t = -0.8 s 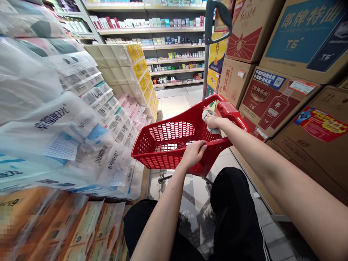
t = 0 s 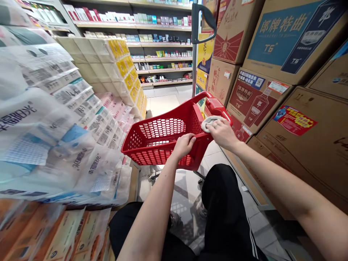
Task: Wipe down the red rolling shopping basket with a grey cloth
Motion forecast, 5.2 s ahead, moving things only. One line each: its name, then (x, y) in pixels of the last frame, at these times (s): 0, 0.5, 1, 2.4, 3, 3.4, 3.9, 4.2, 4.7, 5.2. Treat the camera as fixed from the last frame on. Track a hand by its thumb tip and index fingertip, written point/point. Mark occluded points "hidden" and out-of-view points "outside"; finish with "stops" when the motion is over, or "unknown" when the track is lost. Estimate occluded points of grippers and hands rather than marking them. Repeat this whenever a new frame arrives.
red rolling shopping basket: (171, 134) (170, 133) (169, 133) (176, 131) (178, 132) (180, 132) (178, 131) stops
grey cloth: (211, 123) (224, 122) (202, 128) (202, 128) (216, 125) (224, 131) (212, 143) (202, 143) (189, 150) (202, 148)
left hand: (196, 138)/(197, 138) (193, 136)/(194, 136) (186, 141)/(187, 133) (182, 149)/(182, 141) (182, 152)/(183, 142) (187, 151)/(187, 141) (188, 151)/(188, 140) (186, 152)/(189, 140) (182, 153)/(187, 140) (181, 153)/(186, 140)
right hand: (211, 132)/(206, 127) (225, 137)/(217, 129) (205, 135)/(199, 131) (200, 133)/(199, 133) (213, 135)/(210, 129) (212, 135)/(214, 135) (206, 143)/(205, 144) (196, 148)/(196, 146) (184, 162)/(179, 158) (199, 152)/(202, 145)

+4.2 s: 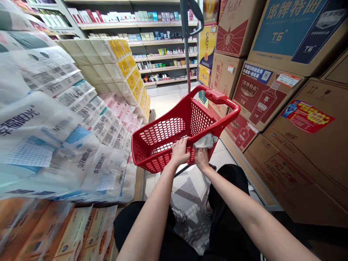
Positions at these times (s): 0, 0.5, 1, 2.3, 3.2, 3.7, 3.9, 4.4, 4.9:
grey cloth: (204, 142) (191, 149) (204, 148) (206, 135) (214, 131) (214, 125) (221, 117) (226, 113) (208, 127)
left hand: (188, 152)/(190, 139) (183, 152)/(188, 139) (182, 153)/(187, 139) (162, 154)/(162, 157) (163, 155)/(163, 157) (165, 153)/(163, 158) stops
right hand: (197, 147)/(198, 145) (186, 162)/(181, 157) (201, 152)/(204, 144) (202, 131)/(202, 130) (216, 126)/(214, 123) (217, 122)/(217, 118) (227, 109)/(230, 106) (229, 104)/(232, 104) (204, 132)/(207, 125)

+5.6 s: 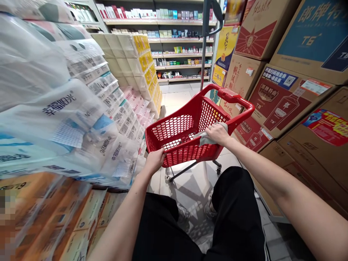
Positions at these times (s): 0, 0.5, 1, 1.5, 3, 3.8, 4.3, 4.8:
grey cloth: (210, 135) (187, 145) (213, 133) (185, 150) hidden (217, 144) (202, 153) (220, 149)
left hand: (165, 154)/(164, 156) (170, 154)/(169, 156) (171, 159)/(169, 159) (171, 161)/(170, 160) stops
right hand: (204, 138)/(208, 133) (181, 148)/(185, 143) (213, 133)/(214, 130) (181, 152)/(182, 148) unknown

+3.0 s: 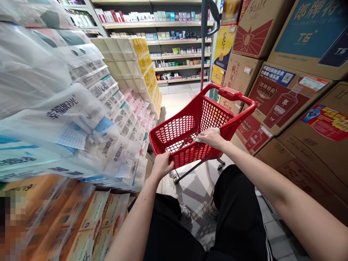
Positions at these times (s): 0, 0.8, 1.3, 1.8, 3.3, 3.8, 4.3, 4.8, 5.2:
grey cloth: hidden (217, 142) (202, 152) (220, 147) (213, 127) (198, 141) (203, 138) (206, 139) (198, 153)
left hand: (172, 160)/(171, 160) (172, 161)/(171, 161) (172, 162)/(170, 163) (172, 161)/(171, 161) (178, 158)/(178, 158) (178, 158)/(178, 159) (182, 156)/(181, 157) stops

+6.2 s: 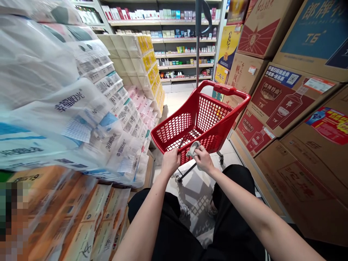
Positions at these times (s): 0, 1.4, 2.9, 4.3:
grey cloth: (193, 150) (237, 107) (199, 137) (208, 131)
left hand: (179, 155)/(179, 155) (179, 156)/(179, 157) (184, 160)/(183, 157) (187, 163)/(190, 160)
right hand: (197, 155)/(193, 154) (231, 111)/(232, 110) (193, 139)/(193, 139) (203, 135)/(209, 129)

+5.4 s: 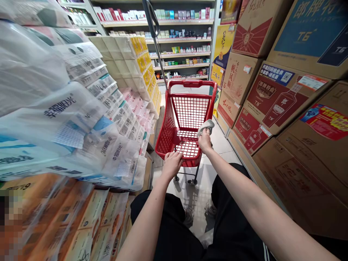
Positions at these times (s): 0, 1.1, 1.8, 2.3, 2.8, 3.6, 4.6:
grey cloth: (206, 128) (202, 141) (196, 152) (206, 156) (198, 166) (205, 157) (201, 151)
left hand: (182, 159)/(183, 158) (184, 159)/(185, 158) (184, 159)/(184, 159) (184, 160)/(185, 160) (184, 160)/(185, 160) (186, 159)/(187, 158) (191, 157)/(192, 156)
right hand: (202, 136)/(205, 127) (199, 153)/(197, 143) (196, 156)/(191, 155) (206, 159)/(208, 158) (200, 166)/(200, 164) (207, 158)/(206, 155) (203, 143)/(200, 142)

